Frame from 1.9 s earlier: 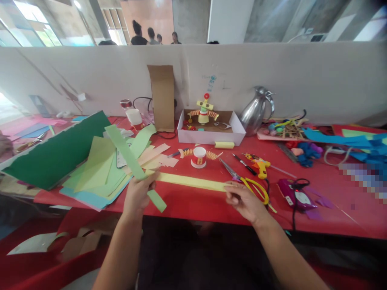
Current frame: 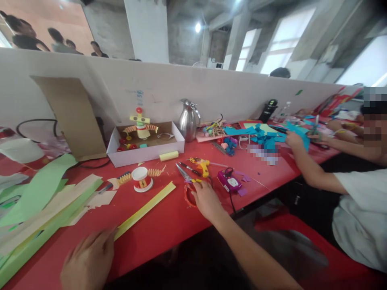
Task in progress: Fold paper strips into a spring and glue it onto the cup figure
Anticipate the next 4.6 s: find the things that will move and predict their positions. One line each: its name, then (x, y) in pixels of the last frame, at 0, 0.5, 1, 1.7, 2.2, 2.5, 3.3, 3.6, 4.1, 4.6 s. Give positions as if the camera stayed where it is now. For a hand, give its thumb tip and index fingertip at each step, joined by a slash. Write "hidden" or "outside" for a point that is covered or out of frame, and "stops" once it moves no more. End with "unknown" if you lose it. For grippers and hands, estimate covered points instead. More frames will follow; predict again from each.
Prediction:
yellow hot glue gun: (203, 165) (203, 164) (203, 172) (144, 231) (143, 232) (150, 223) (169, 196) (176, 186) (174, 189) (188, 175)
right hand: (196, 189)/(194, 183) (203, 167)/(205, 161) (195, 190)/(197, 181) (142, 245)/(143, 235) (140, 245)/(142, 236) (148, 235)/(150, 228) (169, 204)/(168, 199) (176, 194)/(176, 189) (175, 195)/(173, 190) (186, 182)/(189, 178)

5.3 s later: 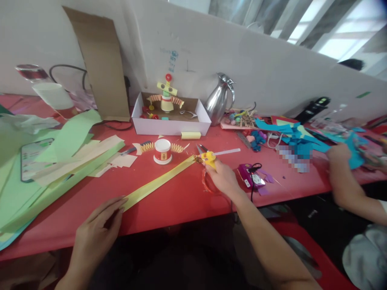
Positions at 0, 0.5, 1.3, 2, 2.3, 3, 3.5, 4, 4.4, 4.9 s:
yellow paper strip: (162, 180) (162, 180) (162, 180) (158, 184) stops
yellow hot glue gun: (208, 159) (201, 167) (227, 155) (227, 155) (227, 155) (227, 155) (227, 155) (227, 155) (227, 155) hidden
left hand: (122, 211)/(125, 201) (122, 211)/(126, 201) (126, 210)/(128, 186) (172, 200)/(161, 183) (175, 199)/(164, 182) (147, 220)/(139, 203) (132, 219)/(124, 203) (161, 197)/(156, 182) (164, 200)/(159, 185) (123, 202)/(122, 191)
right hand: (207, 166)/(209, 163) (202, 171)/(199, 168) (203, 166)/(188, 159) (193, 177)/(179, 172) (181, 184)/(172, 178) (181, 183)/(178, 178) (187, 176)/(183, 175) (190, 177)/(175, 172) (193, 178)/(178, 174) unknown

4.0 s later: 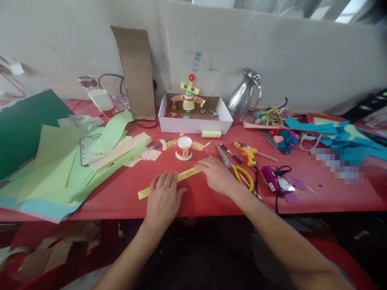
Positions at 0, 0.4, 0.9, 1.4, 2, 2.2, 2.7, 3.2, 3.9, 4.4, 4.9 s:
yellow hot glue gun: (249, 153) (249, 153) hidden hidden (177, 200) (170, 197) (165, 198) (182, 189) (211, 173) (228, 163) (229, 163)
left hand: (182, 188)/(178, 174) (184, 191)/(180, 177) (151, 188)/(149, 179) (143, 189)/(144, 182) (136, 198)/(141, 195) (139, 197)/(142, 195) (139, 202)/(144, 197) stops

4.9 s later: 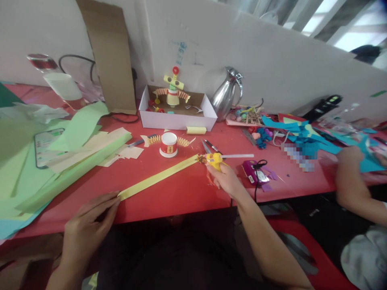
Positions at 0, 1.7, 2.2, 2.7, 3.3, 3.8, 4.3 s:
yellow hot glue gun: (213, 160) (212, 159) (236, 145) (232, 141) (233, 145) stops
left hand: (118, 205)/(121, 199) (117, 207)/(121, 200) (117, 205)/(121, 200) (115, 205)/(119, 198) (165, 181)/(162, 178) (174, 183)/(165, 180) (150, 198)/(140, 195)
right hand: (208, 165)/(210, 170) (206, 166)/(208, 167) (229, 147)/(228, 154) (230, 147)/(235, 138) (193, 167)/(181, 165) (193, 169)/(180, 168) (198, 165)/(190, 165)

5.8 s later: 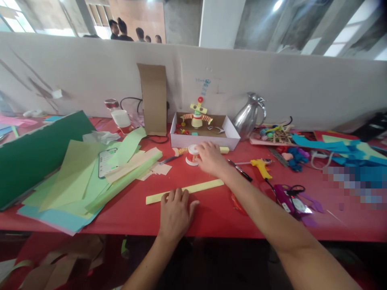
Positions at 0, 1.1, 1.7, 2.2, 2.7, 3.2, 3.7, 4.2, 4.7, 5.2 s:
yellow paper strip: (186, 190) (186, 190) (186, 190) (186, 190) (185, 191) (169, 206) (198, 198) (199, 202) (190, 187) (182, 183)
left hand: (195, 200)/(188, 193) (178, 199)/(175, 196) (173, 199)/(174, 196) (172, 195)/(174, 195) (157, 195)/(160, 193) (201, 189)/(198, 200) (183, 211)/(178, 222) (155, 205)/(159, 200) (172, 201)/(165, 209) (144, 190)/(144, 184)
right hand: (196, 160)/(195, 154) (209, 192)/(203, 192) (207, 193)/(198, 191) (208, 190)/(201, 191) (216, 182)/(214, 182) (202, 184)/(203, 185) (225, 169)/(223, 174) (239, 164)/(236, 168) (220, 169)/(220, 173) (219, 171)/(215, 170)

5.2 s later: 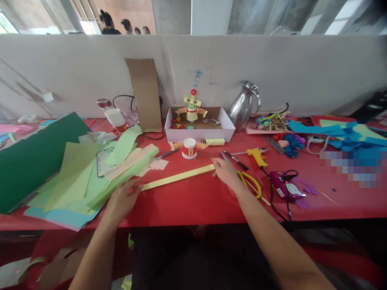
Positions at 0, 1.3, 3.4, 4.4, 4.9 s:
green paper strip: (126, 176) (126, 175) (188, 180) stops
yellow hot glue gun: (256, 155) (256, 155) hidden (182, 194) (175, 199)
left hand: (142, 185)/(142, 180) (116, 185)/(114, 185) (162, 187)/(164, 184) (158, 195)/(163, 190) (155, 196)/(161, 196)
right hand: (215, 162)/(211, 162) (199, 177)/(194, 168) unknown

